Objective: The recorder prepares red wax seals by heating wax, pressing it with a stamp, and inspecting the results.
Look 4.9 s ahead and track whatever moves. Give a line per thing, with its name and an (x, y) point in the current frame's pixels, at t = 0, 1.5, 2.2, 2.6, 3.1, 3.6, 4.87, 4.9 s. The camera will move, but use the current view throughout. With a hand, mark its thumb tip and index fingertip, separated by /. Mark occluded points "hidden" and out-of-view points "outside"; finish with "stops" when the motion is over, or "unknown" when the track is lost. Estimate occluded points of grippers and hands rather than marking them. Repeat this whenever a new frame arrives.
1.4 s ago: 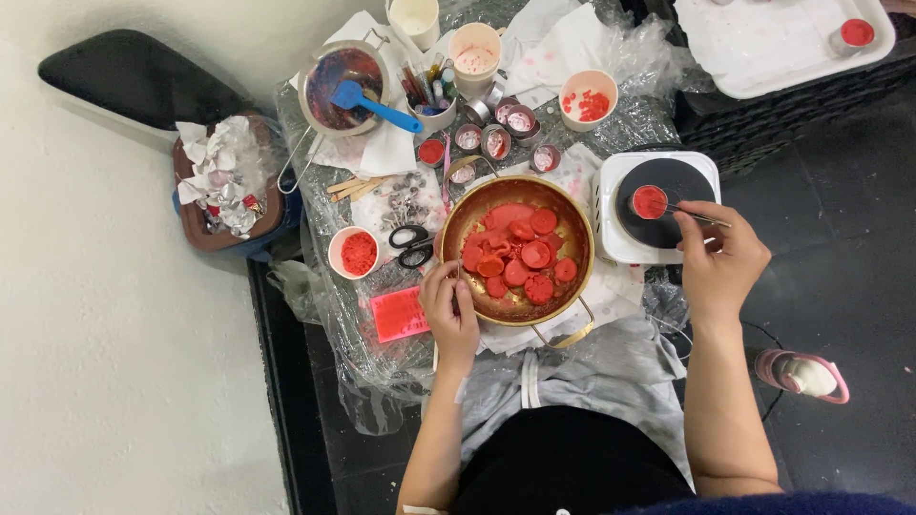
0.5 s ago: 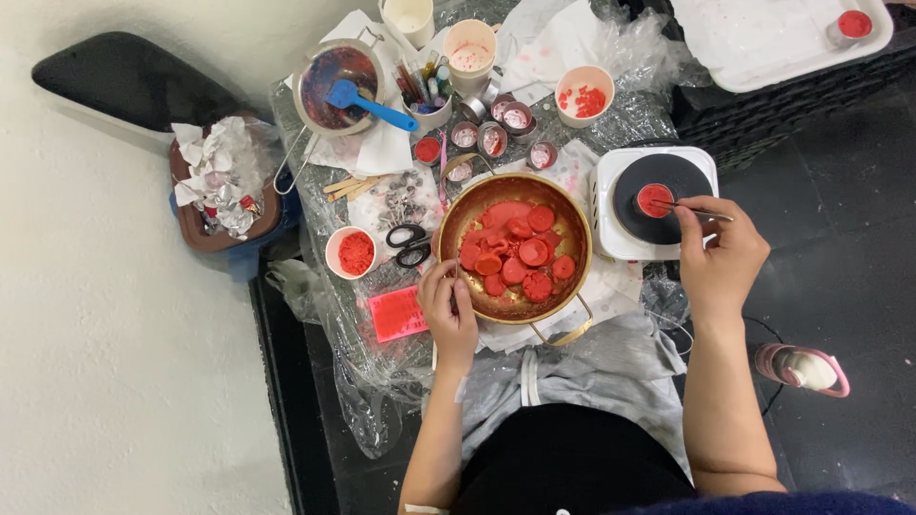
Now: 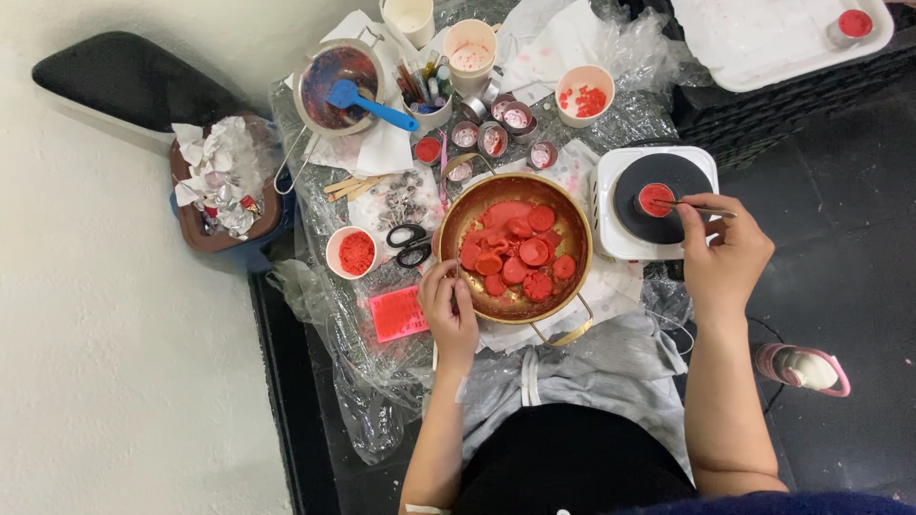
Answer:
metal tweezers: (696, 207) (713, 207) (703, 209) (713, 215) (640, 249) (573, 265) (436, 288) (436, 288)
left hand: (460, 282)/(463, 278) (462, 282)/(463, 280) (462, 283)/(464, 278) (464, 283)/(465, 282) (459, 293)/(465, 298) (412, 304)/(415, 291) (412, 311)/(384, 293) (412, 310)/(385, 293)
right hand: (683, 205)/(689, 203) (697, 207)/(704, 205) (690, 207)/(696, 205) (691, 209)/(699, 205) (636, 246)/(642, 240) (580, 274)/(571, 255) (447, 325)/(437, 293) (450, 324)/(439, 289)

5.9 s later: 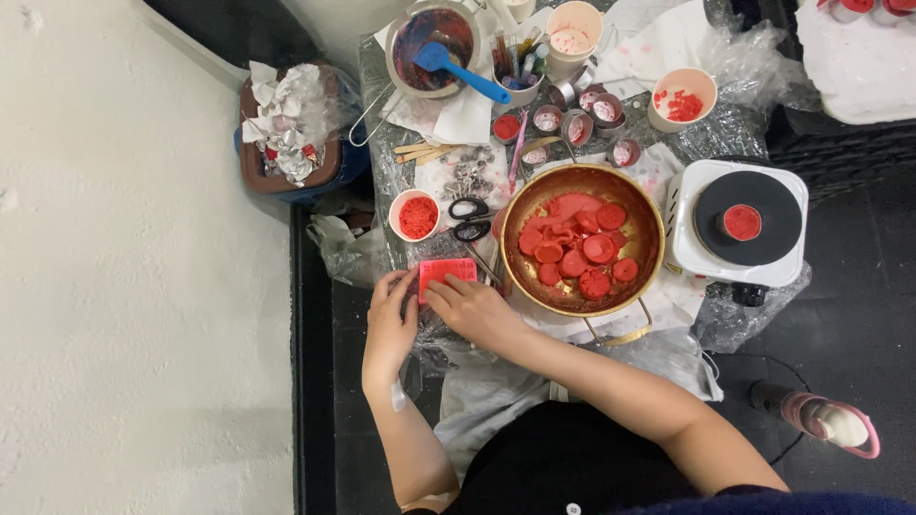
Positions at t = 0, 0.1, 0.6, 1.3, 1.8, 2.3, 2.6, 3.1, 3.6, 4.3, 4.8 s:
pink silicone mold: (447, 279) (446, 277) (448, 248) (481, 244) (512, 238) stops
left hand: (413, 299)/(415, 268) (414, 301)/(415, 267) (428, 296)/(417, 267) (463, 288)/(458, 267) (476, 269)/(472, 258) (476, 266)/(466, 260) (476, 263)/(469, 261) (474, 263)/(466, 260) (469, 264)/(469, 244) (472, 266)/(462, 220) (474, 270)/(455, 237)
right hand: (446, 309)/(430, 292) (450, 306)/(434, 285) (467, 256)/(462, 242) (512, 242)/(506, 226) (543, 235)/(542, 217) stops

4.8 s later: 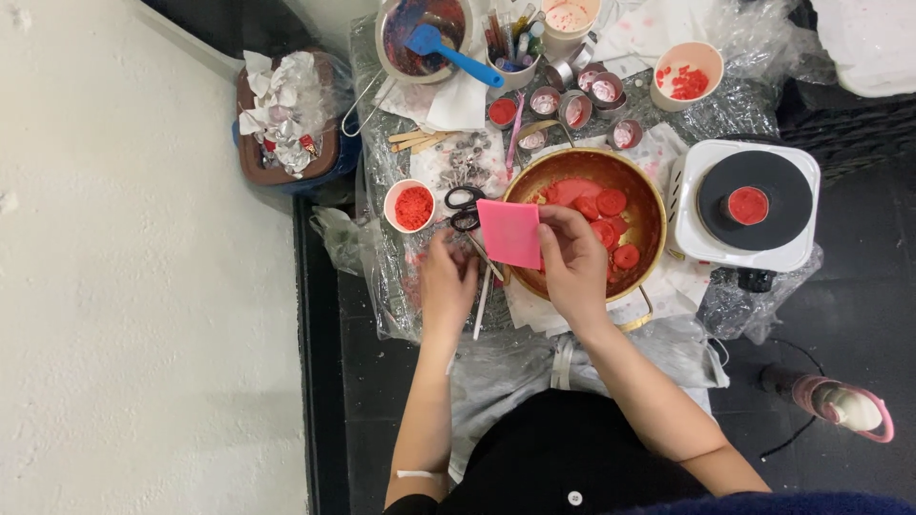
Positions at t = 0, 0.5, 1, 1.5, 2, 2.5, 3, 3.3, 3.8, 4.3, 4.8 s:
metal tweezers: (485, 256) (485, 256) (485, 256) (485, 256) (485, 256) (485, 256) (485, 256) (485, 256) (485, 256) (504, 258) (524, 260)
pink silicone mold: (510, 233) (535, 233) (507, 229) (548, 224) (582, 214) (593, 217) (591, 211) (523, 155) (474, 165) stops
left hand: (473, 261)/(453, 228) (474, 257)/(471, 249) (485, 256)/(482, 234) (506, 240)/(504, 227) (524, 238)/(530, 234) (546, 238)/(536, 229) (539, 235)/(530, 235) (545, 250)/(538, 245) (503, 289)/(478, 272) (479, 280)/(475, 269) (504, 258)/(507, 250)
right hand: (543, 227)/(538, 211) (573, 227)/(574, 206) (544, 249)/(546, 217) (558, 248)/(563, 218) (590, 237)/(590, 211) (602, 240)/(608, 211) (601, 236)/(609, 210) (534, 165)/(542, 153) (476, 200)/(479, 178) (489, 248)/(489, 237) (533, 273)/(531, 254)

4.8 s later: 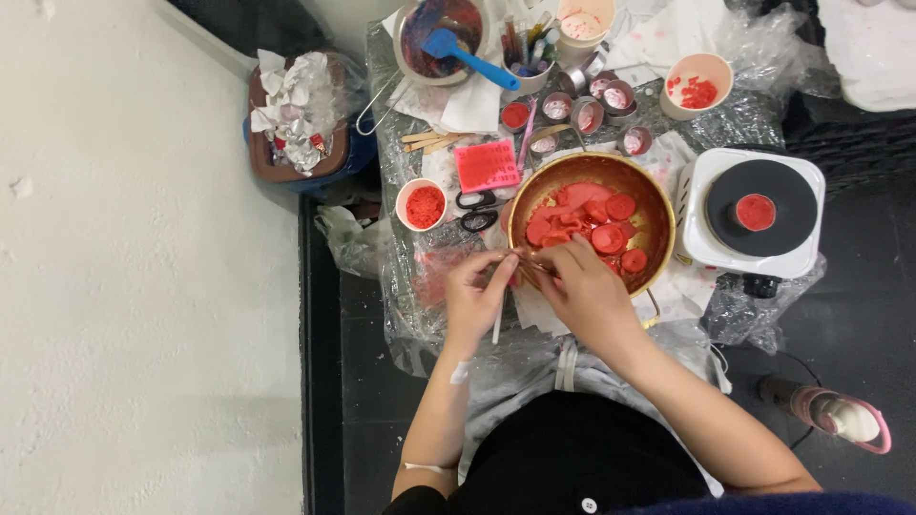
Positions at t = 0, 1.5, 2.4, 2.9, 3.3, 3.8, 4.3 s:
metal tweezers: (532, 262) hidden (507, 279) (504, 278) (503, 282) (499, 278) (496, 271)
left hand: (510, 260)/(513, 253) (469, 190)/(457, 163) (466, 268)/(466, 244) stops
right hand: (540, 275)/(538, 257) (522, 311)/(502, 275) (519, 301)/(512, 286) (526, 299)/(514, 282) (522, 302)/(510, 281) (517, 303)/(505, 280) (513, 291)/(500, 273)

